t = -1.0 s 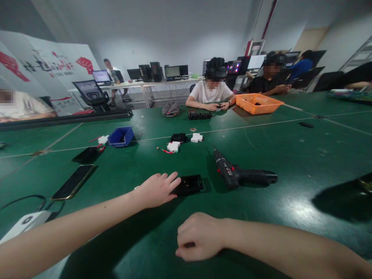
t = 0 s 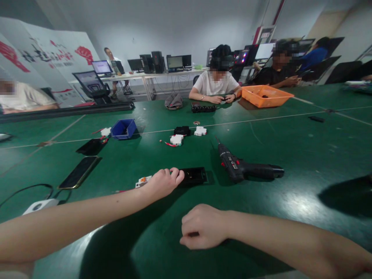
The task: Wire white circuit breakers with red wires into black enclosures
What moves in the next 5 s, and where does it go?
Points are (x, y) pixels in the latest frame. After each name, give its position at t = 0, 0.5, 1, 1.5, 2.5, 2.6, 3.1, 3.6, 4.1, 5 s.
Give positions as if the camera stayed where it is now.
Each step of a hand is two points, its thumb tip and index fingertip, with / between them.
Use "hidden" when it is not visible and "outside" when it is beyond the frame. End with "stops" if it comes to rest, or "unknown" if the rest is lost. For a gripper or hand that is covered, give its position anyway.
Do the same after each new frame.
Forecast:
black plastic enclosure: (189, 177) (190, 176) (181, 167) (141, 154) (130, 152) (131, 151) (133, 149) stops
white circuit breaker: (144, 182) (144, 182) (136, 180) (114, 199) hidden hidden (115, 191) stops
short red wire: (171, 145) (171, 145) (171, 145) (171, 145) (171, 145) (171, 145) (171, 145) (171, 145) (167, 146) (174, 194)
left hand: (173, 178)/(180, 172) (178, 181)/(180, 173) (173, 173)/(170, 168) (139, 162)/(133, 162) (128, 159)/(123, 152) (130, 160)/(125, 149) (134, 156)/(135, 146) (131, 161)/(131, 147) stops
right hand: (182, 246)/(194, 241) (181, 245)/(193, 241) (181, 245)/(193, 242) (180, 244)/(193, 242) (180, 245)/(191, 242) (180, 245)/(191, 242) (181, 243)/(193, 241) (172, 163)/(172, 162) (166, 148)/(169, 148) (171, 181)/(173, 179)

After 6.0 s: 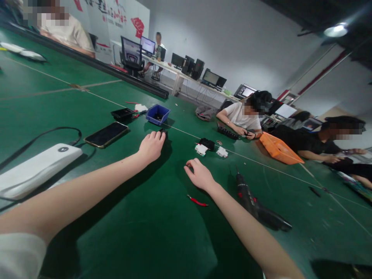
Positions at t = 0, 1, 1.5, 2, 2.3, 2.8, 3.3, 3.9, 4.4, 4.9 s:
white circuit breaker: (201, 150) (201, 150) (201, 150) (201, 150) (201, 150) (201, 150) (201, 150) (202, 178) (204, 181) (204, 181)
right hand: (186, 166)/(187, 166) (194, 191)/(190, 188) (194, 191)/(190, 187) (194, 190)/(191, 187) (194, 190)/(191, 187) (195, 190)/(191, 187) (199, 156)/(199, 150) (203, 176)/(203, 176) (202, 153)/(202, 151) (202, 153)/(203, 149)

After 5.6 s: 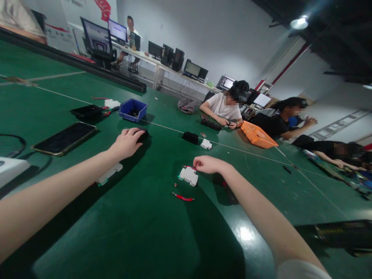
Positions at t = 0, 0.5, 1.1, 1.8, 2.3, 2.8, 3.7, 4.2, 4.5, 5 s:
black plastic enclosure: (190, 138) (189, 138) (190, 144) (196, 166) stops
left hand: (141, 142)/(144, 131) (141, 141)/(142, 131) (146, 144)/(146, 134) (146, 145)/(148, 134) (148, 149)/(149, 139) (150, 150)/(148, 145) (151, 156)/(150, 146) (150, 152)/(147, 149) stops
right hand: (197, 166)/(194, 166) (192, 142)/(192, 135) (192, 148)/(194, 140) (198, 183)/(195, 171) (199, 187)/(195, 179) (199, 187)/(195, 180) (201, 187)/(197, 181) (202, 185)/(198, 182) (201, 186)/(197, 184) (201, 193)/(197, 192)

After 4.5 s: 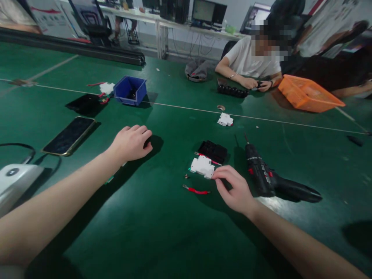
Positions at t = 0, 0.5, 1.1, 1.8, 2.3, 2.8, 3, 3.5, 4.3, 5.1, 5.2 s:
left hand: (151, 143)/(150, 139) (152, 143)/(150, 140) (152, 143)/(150, 140) (152, 143)/(150, 141) (150, 145)/(148, 142) (150, 144)/(148, 141) (152, 144)/(148, 142) (154, 146)/(149, 140) (151, 145)/(148, 144) (156, 152)/(150, 150) (156, 152)/(151, 150)
right hand: (218, 181)/(212, 180) (218, 191)/(212, 190) (214, 199)/(208, 200) (202, 221)/(199, 224) (202, 213)/(200, 217) (204, 215)/(200, 219) (204, 215)/(199, 219) (204, 214)/(199, 217) stops

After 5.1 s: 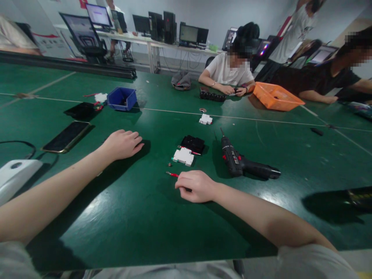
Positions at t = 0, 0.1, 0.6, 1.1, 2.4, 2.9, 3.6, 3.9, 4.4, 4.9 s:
black plastic enclosure: hidden hidden (121, 143) (117, 144) (146, 129) (184, 114) (185, 111) stops
white circuit breaker: (101, 172) (101, 172) (103, 168) (105, 164) (137, 143) (159, 133) (187, 120) (184, 121) stops
thin red wire: hidden hidden hidden (113, 152) (142, 135) (155, 127) (171, 119) (176, 115) stops
left hand: (143, 145)/(138, 145) (143, 145)/(138, 145) (123, 154)/(123, 154) (107, 172)/(116, 159) (142, 141)/(146, 135) (184, 122)/(184, 119) (187, 124)/(189, 124) (165, 158)/(171, 154) (163, 172)/(171, 167) (163, 172)/(171, 167)

